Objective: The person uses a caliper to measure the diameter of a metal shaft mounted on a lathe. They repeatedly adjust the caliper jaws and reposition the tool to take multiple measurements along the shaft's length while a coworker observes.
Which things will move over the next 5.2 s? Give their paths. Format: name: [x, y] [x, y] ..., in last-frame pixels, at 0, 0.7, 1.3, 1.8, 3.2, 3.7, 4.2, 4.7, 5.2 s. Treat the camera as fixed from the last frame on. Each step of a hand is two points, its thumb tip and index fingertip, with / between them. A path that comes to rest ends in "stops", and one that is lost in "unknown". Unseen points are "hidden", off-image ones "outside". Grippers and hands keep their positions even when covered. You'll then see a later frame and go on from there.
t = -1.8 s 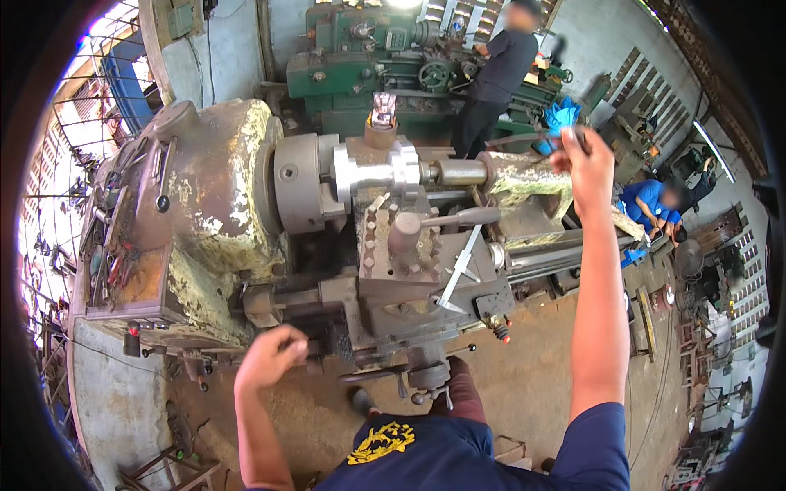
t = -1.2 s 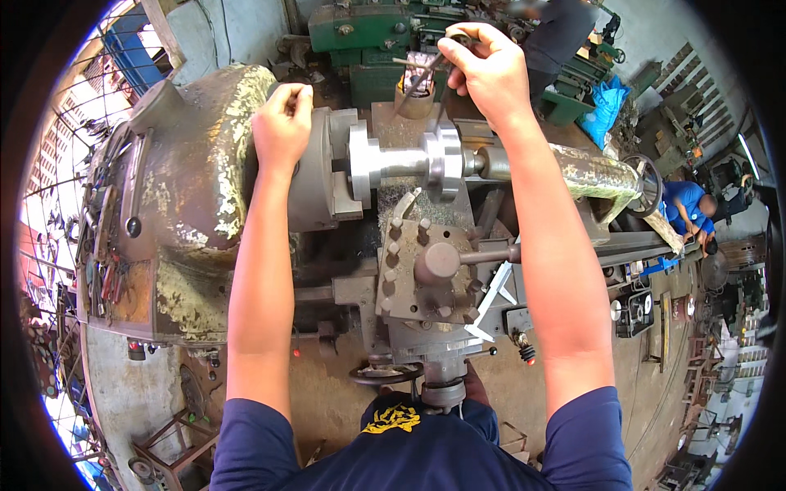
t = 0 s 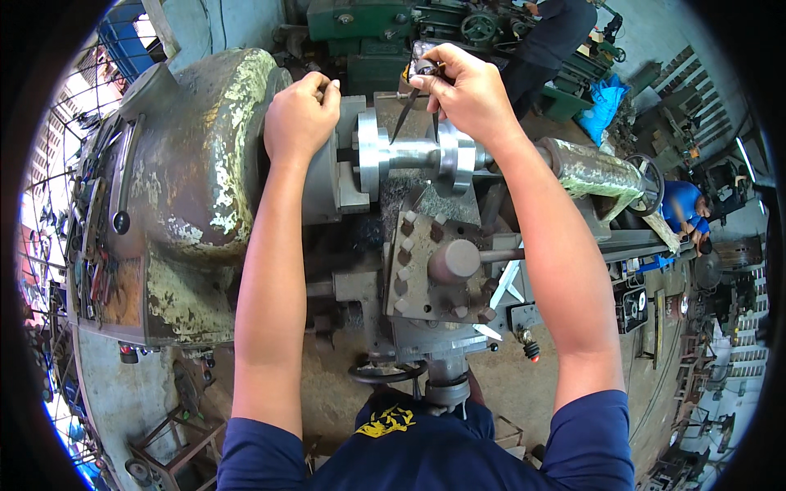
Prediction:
right hand: [412, 80]/[420, 73] [416, 82]/[424, 75] [418, 80]/[424, 74] [419, 81]/[427, 76] [416, 79]/[426, 75] [421, 77]/[429, 73] [420, 76]/[429, 71] [424, 73]/[431, 68] [426, 71]/[431, 63]

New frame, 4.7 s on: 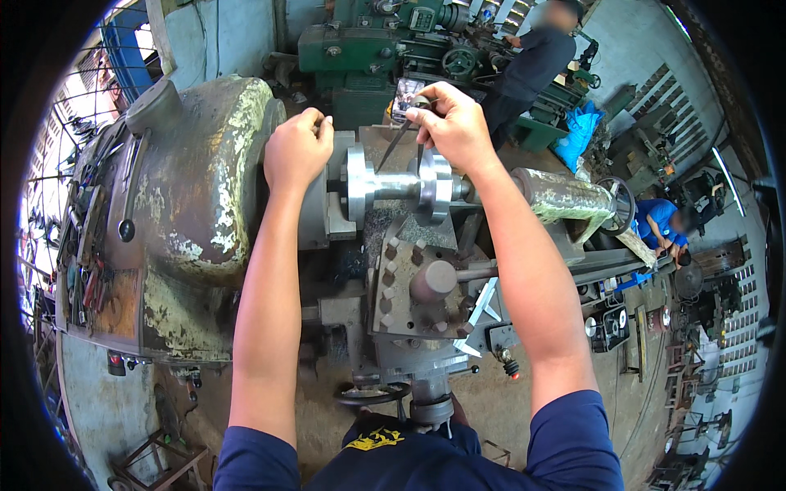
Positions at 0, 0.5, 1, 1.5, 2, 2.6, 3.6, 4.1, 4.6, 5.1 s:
dark steel spring caliper: [407, 130] [408, 130] [405, 132] [405, 134] [403, 135] [403, 136] [409, 153] [428, 161] stops
right hand: [408, 112]/[414, 107] [410, 110]/[414, 102] [406, 117]/[411, 110] [404, 120]/[409, 109] [403, 122]/[411, 116] [409, 125]/[412, 115] [416, 138]/[420, 126] [440, 157]/[449, 140] stops

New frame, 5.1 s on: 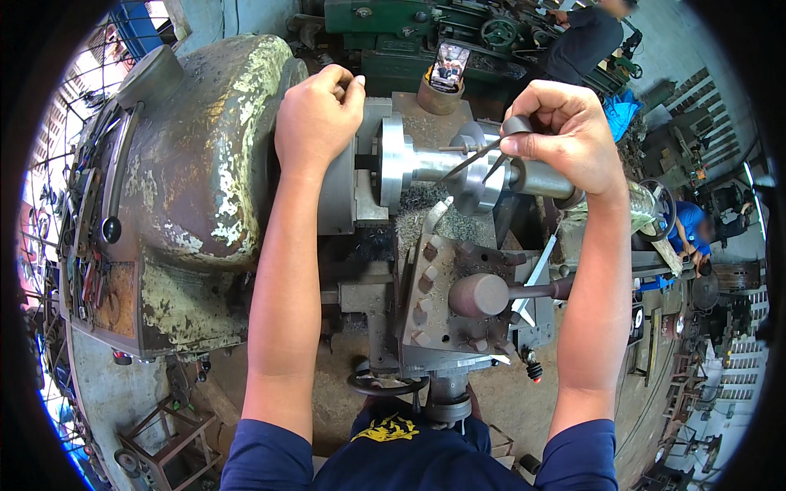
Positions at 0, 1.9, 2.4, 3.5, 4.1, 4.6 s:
dark steel spring caliper: [488, 150] [492, 168] [488, 168] [490, 163] [470, 129] [469, 134]
right hand: [500, 148]/[516, 130] [504, 162]/[522, 146] [502, 170]/[513, 145] [502, 161]/[517, 142] [483, 122]/[499, 111] [482, 126]/[498, 114]

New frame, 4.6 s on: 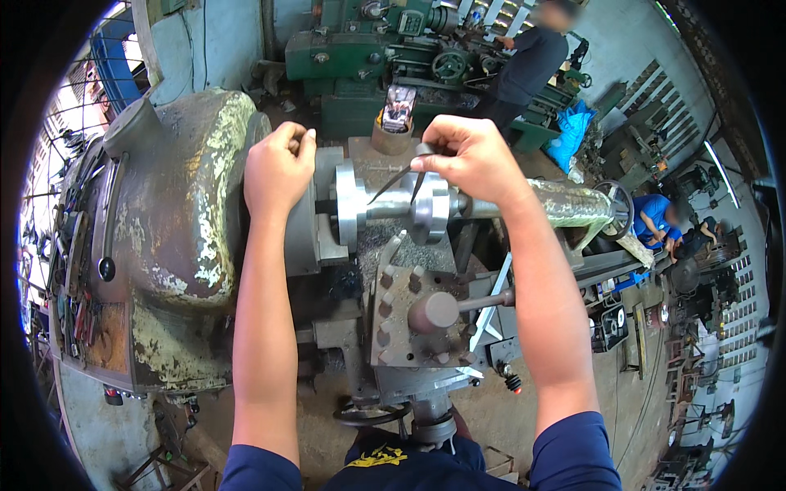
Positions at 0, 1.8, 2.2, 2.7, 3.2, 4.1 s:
dark steel spring caliper: [404, 173] hidden hidden [592, 172] [459, 103] hidden
left hand: [311, 133]/[303, 138] [508, 227]/[500, 210] [484, 194]/[478, 176] [304, 144]/[300, 143] [292, 148]/[285, 151] [292, 146]/[282, 143]

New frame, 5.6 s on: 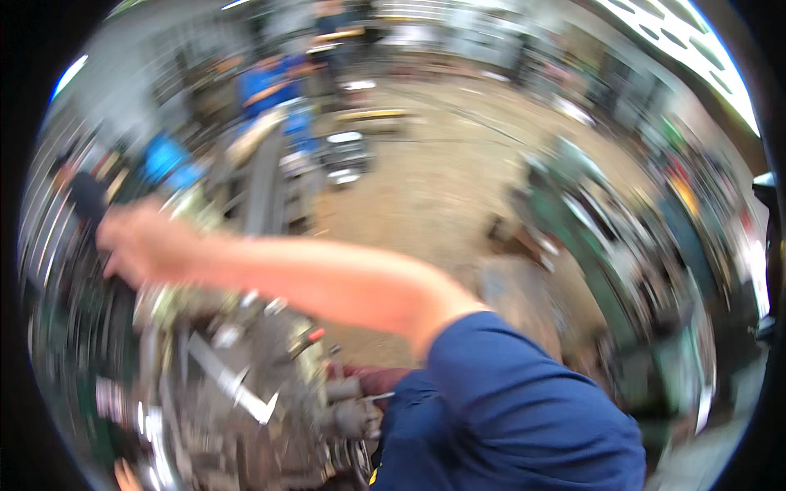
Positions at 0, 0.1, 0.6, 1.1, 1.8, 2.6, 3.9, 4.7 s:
dark steel spring caliper: hidden hidden [84, 410] [91, 382] [88, 390] [85, 400] [100, 428] [120, 451]
left hand: [119, 446]/[114, 442] [122, 463]/[116, 459] [124, 468]/[127, 470] [136, 466]/[132, 467] [131, 470]/[129, 466] [112, 451]/[104, 447] [115, 466]/[103, 458] [115, 462]/[110, 461]
right hand: [113, 277]/[118, 262] [84, 307]/[82, 284] [78, 388]/[75, 381] [84, 364]/[83, 356] [77, 385]/[75, 375] [78, 384]/[76, 376] [95, 426]/[93, 419] [110, 437]/[107, 429]

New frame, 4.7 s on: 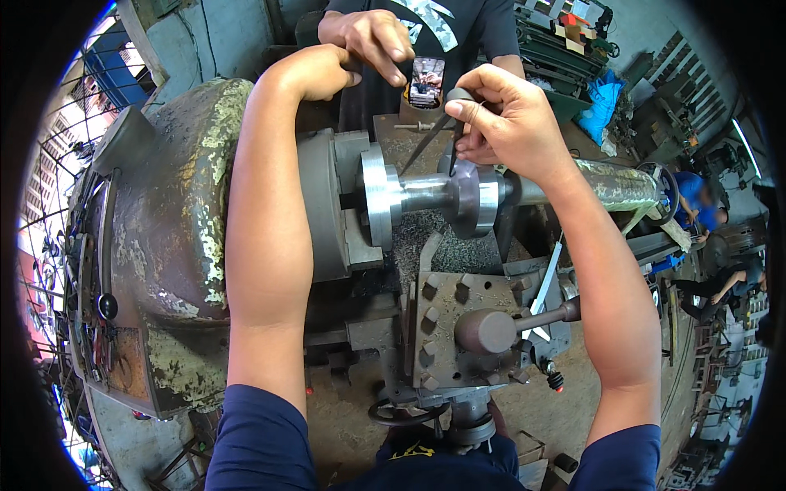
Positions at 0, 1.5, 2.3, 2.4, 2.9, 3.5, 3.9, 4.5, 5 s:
dark steel spring caliper: [438, 129] [382, 53] stops
left hand: [353, 81]/[346, 70] [349, 89]/[337, 76] [332, 70]/[328, 56] [330, 68]/[327, 55] [343, 68]/[340, 55] [361, 74]/[357, 62] [359, 72]/[357, 58] [356, 74]/[356, 58] [352, 76]/[349, 62]
right hand: [448, 106]/[456, 100] [458, 112]/[461, 97] [459, 109]/[460, 98] [459, 109]/[461, 98] [454, 117]/[458, 108] [431, 128]/[441, 126] [432, 127]/[444, 122] [433, 128]/[442, 123] [411, 137]/[426, 130]

